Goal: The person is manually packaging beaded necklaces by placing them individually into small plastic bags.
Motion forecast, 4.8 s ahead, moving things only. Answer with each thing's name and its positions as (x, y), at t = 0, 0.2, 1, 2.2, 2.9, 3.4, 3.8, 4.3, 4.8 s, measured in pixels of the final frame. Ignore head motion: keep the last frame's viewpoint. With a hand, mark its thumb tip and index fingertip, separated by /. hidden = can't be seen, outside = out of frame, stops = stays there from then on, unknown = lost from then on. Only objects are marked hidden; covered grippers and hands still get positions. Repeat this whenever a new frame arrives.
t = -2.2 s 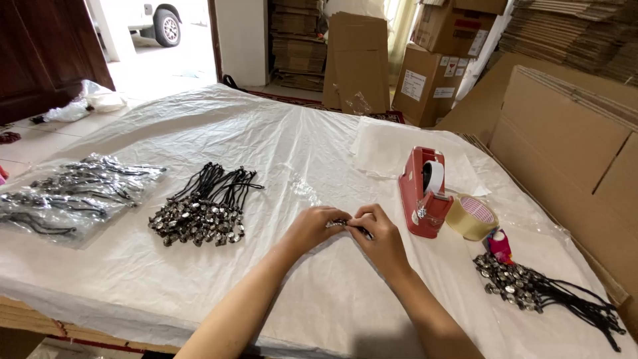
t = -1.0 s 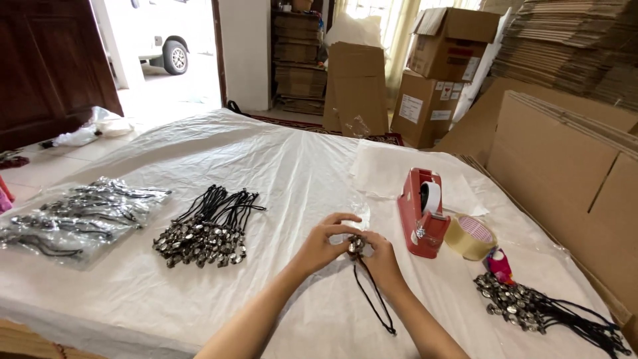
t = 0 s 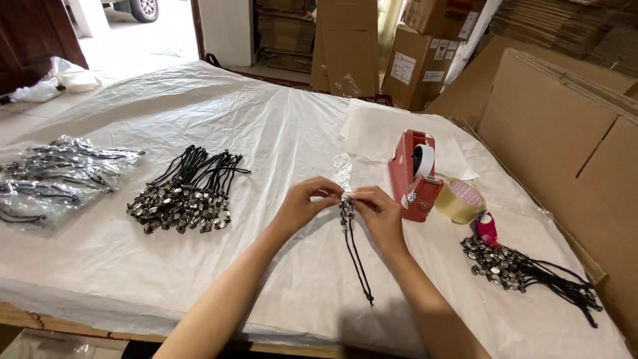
beaded necklace with black cord: (347, 215) (346, 220) (343, 199) (343, 207) (337, 205) (350, 210) (351, 211) (345, 213) (345, 212)
small clear plastic bag: (343, 172) (342, 176) (273, 175) (284, 177) (285, 172) (287, 177) (286, 180) (284, 174) (278, 177)
left hand: (341, 202)/(343, 190) (338, 206)/(343, 196) (328, 192)/(330, 185) (327, 207)/(335, 187) (327, 200)/(332, 185) (329, 212)/(336, 199) (336, 213)/(343, 203) (333, 216)/(339, 201) (329, 209)/(331, 212)
right hand: (348, 202)/(348, 196) (348, 205)/(350, 200) (339, 207)/(346, 189) (357, 199)/(356, 184) (337, 206)/(340, 201) (335, 212)/(339, 204) (340, 212)/(339, 207) stops

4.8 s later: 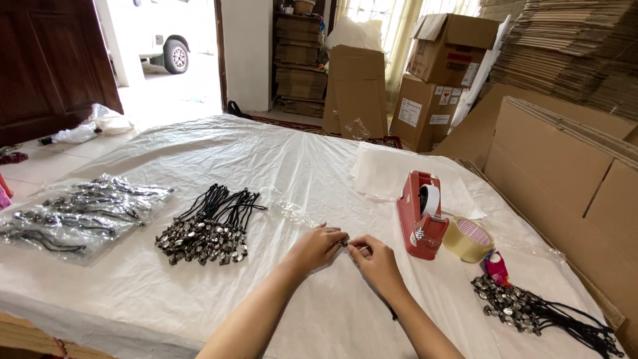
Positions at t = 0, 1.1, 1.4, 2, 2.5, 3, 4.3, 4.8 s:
small clear plastic bag: (294, 213) (300, 218) (299, 219) (299, 218) (292, 216) (295, 219) (307, 220) (307, 211)
left hand: (342, 245)/(343, 248) (349, 252)/(352, 245) (348, 252)/(352, 241) (347, 250)/(350, 244) (348, 245)/(350, 237) (349, 253)/(349, 240) (347, 256)/(353, 235) (345, 244)/(351, 235)

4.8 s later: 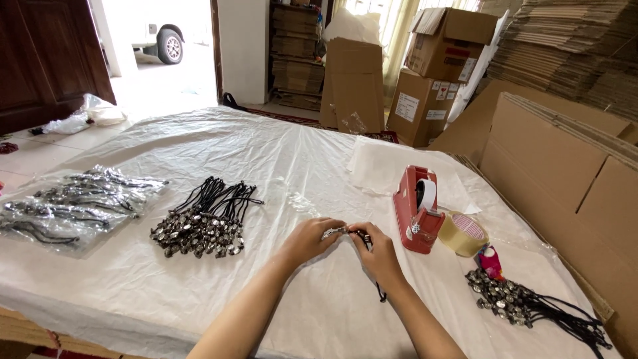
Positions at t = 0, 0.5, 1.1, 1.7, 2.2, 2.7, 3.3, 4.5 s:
beaded necklace with black cord: (359, 234) (359, 229) (360, 228) (376, 212) (373, 216) (367, 220) (370, 220) (366, 225)
small clear plastic bag: (301, 203) (312, 199) (318, 199) (328, 206) (305, 203) (299, 209) (305, 207) (300, 213)
left hand: (340, 237)/(346, 227) (340, 222)/(347, 219) (346, 234)/(349, 219) (354, 233)/(352, 219) (356, 235)/(356, 216) (349, 225)/(349, 223) (352, 233)/(348, 230) (344, 233)/(359, 225)
right hand: (351, 234)/(349, 229) (353, 232)/(353, 221) (351, 231)/(354, 219) (377, 215)/(379, 204) (371, 218)/(373, 206) (361, 223)/(364, 208) (368, 221)/(370, 206) (364, 226)/(365, 213)

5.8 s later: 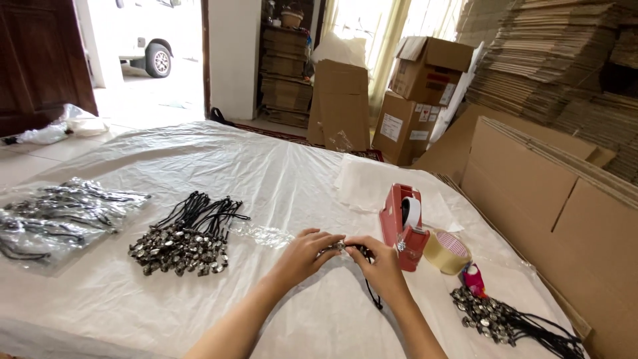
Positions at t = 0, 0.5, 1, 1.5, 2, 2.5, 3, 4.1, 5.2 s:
beaded necklace with black cord: (357, 248) (353, 245) (350, 248) (347, 245) (350, 246) (343, 250) (346, 250) (337, 245) (339, 248)
small clear plastic bag: (273, 237) (273, 235) (265, 242) (257, 243) (265, 241) (266, 237) (263, 241) (263, 235) (261, 235)
left hand: (340, 251)/(344, 238) (339, 249)/(346, 235) (338, 250)/(342, 238) (336, 246)/(336, 236) (342, 255)/(345, 243) (341, 255)/(342, 241) (344, 257)/(346, 244) (335, 255)/(342, 234) (335, 256)/(330, 248)

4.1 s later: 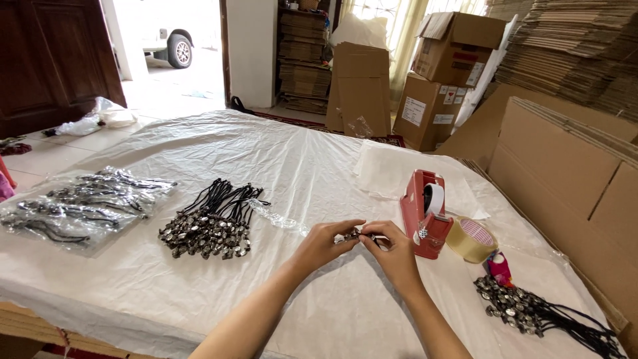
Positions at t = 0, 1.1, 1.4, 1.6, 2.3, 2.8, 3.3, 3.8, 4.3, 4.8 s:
beaded necklace with black cord: (360, 233) (362, 236) (366, 235) (366, 236) (372, 237) (381, 215) (392, 180) (388, 173) (387, 186) (409, 181)
small clear plastic bag: (286, 222) (284, 222) (285, 221) (287, 222) (302, 221) (335, 236) (354, 235) (348, 236) (325, 280) (343, 275)
left hand: (358, 243)/(365, 221) (358, 243)/(352, 235) (358, 241)/(356, 235) (360, 241)/(356, 236) (363, 242)/(359, 235) (374, 236)/(365, 231) (376, 201)/(379, 201) (384, 192)/(382, 180) (379, 208)/(380, 198) (400, 198)/(401, 187)
right hand: (359, 237)/(362, 231) (367, 236)/(363, 229) (367, 237)/(364, 228) (363, 241)/(361, 229) (362, 244)/(364, 227) (379, 219)/(385, 204) (386, 184)/(385, 163) (390, 197)/(388, 149) (410, 174)/(404, 162) (424, 154)/(412, 147)

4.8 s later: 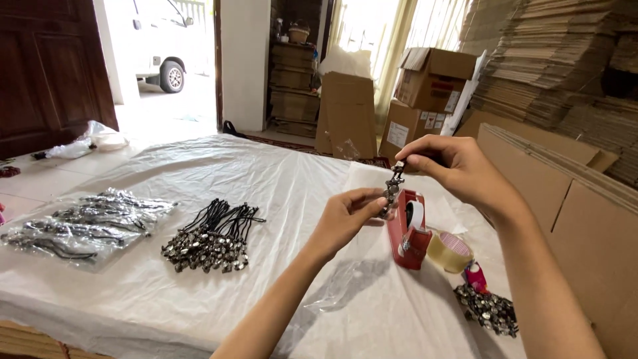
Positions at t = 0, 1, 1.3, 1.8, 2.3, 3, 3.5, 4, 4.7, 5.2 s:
beaded necklace with black cord: (394, 184) (392, 213) (389, 215) (385, 222) (382, 222) (354, 207) (356, 213) (358, 209) (377, 220) (375, 224)
small clear plastic bag: (339, 271) (339, 285) (340, 284) (342, 284) (342, 286) (355, 280) (358, 284) (359, 279) (355, 292) (352, 297)
left hand: (387, 200)/(387, 192) (395, 214)/(395, 206) (399, 230)/(393, 214) (388, 234)/(384, 221) (397, 223)/(391, 216) (368, 199)/(367, 196) (371, 206)/(370, 204) (369, 202)/(368, 198) (386, 227)/(379, 217) (386, 229)/(381, 220)
right hand: (405, 161)/(395, 155) (403, 203)/(394, 198) (399, 203)/(393, 199) (409, 205)/(403, 206) (388, 200)/(386, 196) (352, 229)/(357, 222) (357, 232)/(362, 225) (396, 207)/(376, 199) (394, 176)/(400, 171) (386, 194)/(385, 195)

